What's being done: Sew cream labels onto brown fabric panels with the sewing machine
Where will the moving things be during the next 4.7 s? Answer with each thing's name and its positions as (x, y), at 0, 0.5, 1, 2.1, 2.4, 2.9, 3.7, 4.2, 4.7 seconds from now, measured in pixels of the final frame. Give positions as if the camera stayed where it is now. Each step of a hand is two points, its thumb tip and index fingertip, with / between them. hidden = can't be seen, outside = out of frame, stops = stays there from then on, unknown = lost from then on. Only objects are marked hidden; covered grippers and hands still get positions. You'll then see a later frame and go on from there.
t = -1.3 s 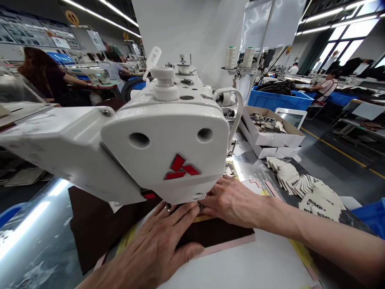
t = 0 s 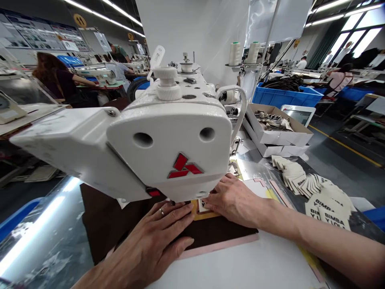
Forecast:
brown fabric panel: (206, 230) (207, 232) (205, 221) (201, 225) (193, 235) (197, 231) stops
cream printed label: (204, 206) (204, 207) (203, 198) (199, 198) (199, 198) (195, 204) (194, 205) (189, 207) (189, 206)
left hand: (185, 238)/(196, 216) (185, 236)/(197, 218) (182, 230)/(195, 212) (177, 235)/(184, 225) (169, 241)/(178, 227) (185, 231)/(197, 211) (189, 233)/(202, 207) (185, 233)/(202, 209) (185, 233)/(201, 208)
right hand: (207, 203)/(211, 204) (207, 203)/(208, 204) (206, 195)/(211, 198) (222, 201)/(216, 199) (220, 225)/(212, 210) (204, 230)/(203, 213) (206, 232)/(203, 215) (209, 236)/(206, 216) (229, 253)/(223, 233)

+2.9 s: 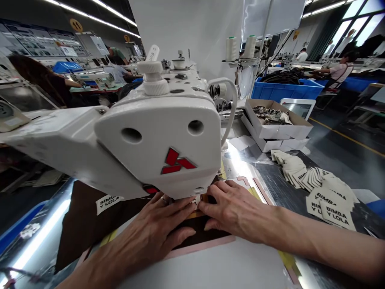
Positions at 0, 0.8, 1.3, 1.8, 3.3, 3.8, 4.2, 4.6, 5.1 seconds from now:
brown fabric panel: (197, 226) (197, 226) (196, 226) (197, 226) (197, 225) (198, 225) (197, 227) (197, 218) (196, 212)
left hand: (186, 227)/(197, 207) (189, 229)/(202, 203) (186, 229)/(202, 205) (186, 229)/(200, 204) (186, 226)/(201, 204) (186, 226)/(200, 206) (185, 223)/(199, 206) (187, 214)/(199, 197) (186, 212)/(195, 195)
right hand: (204, 225)/(203, 208) (206, 227)/(203, 210) (209, 231)/(206, 212) (229, 246)/(223, 227) (228, 243)/(222, 227) (227, 242)/(222, 227) (226, 244)/(222, 227) (227, 235)/(221, 215) (227, 232)/(222, 212)

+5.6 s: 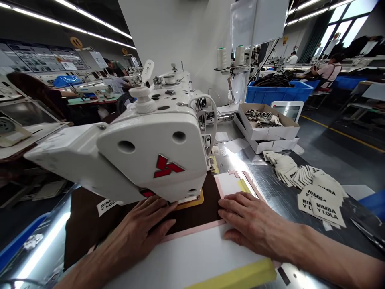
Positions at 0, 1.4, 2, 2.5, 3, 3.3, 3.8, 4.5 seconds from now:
brown fabric panel: (189, 217) (198, 223) (199, 216) (197, 217) (196, 218) (195, 218) (198, 220) (193, 199)
left hand: (170, 223)/(178, 203) (168, 232)/(176, 234) (171, 214)/(178, 205) unknown
right hand: (224, 234)/(218, 216) (237, 216)/(234, 221) (234, 208)/(230, 206) (208, 158)/(191, 147) (195, 210)/(216, 216) (229, 193)/(232, 202) (229, 215)/(227, 207) (226, 180)/(228, 186)

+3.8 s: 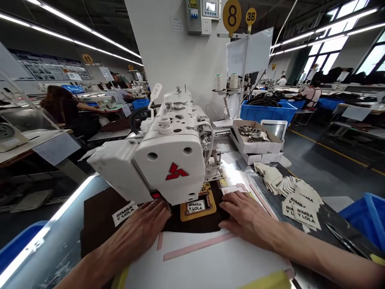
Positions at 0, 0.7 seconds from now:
brown fabric panel: (196, 224) (191, 206)
right hand: (223, 220)/(221, 213) (221, 188)/(223, 194)

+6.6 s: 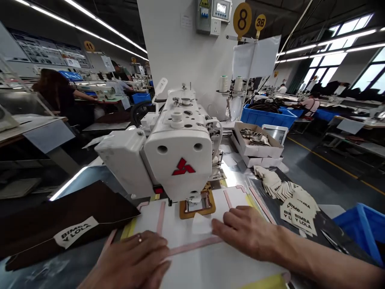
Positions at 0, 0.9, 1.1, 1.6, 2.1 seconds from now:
small white paper piece: (202, 225) (195, 218) (195, 218) (195, 219) (195, 208)
right hand: (221, 227)/(215, 223) (204, 282)/(199, 224) (203, 277)/(200, 221) (204, 269)/(200, 221) (194, 286)/(190, 221)

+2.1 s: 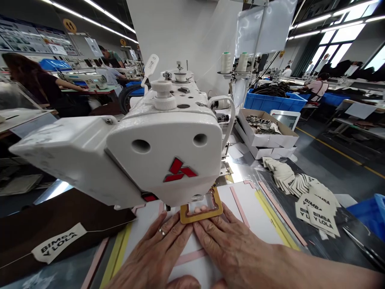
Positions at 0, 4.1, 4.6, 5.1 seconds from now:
right hand: outside/(193, 224) outside unknown

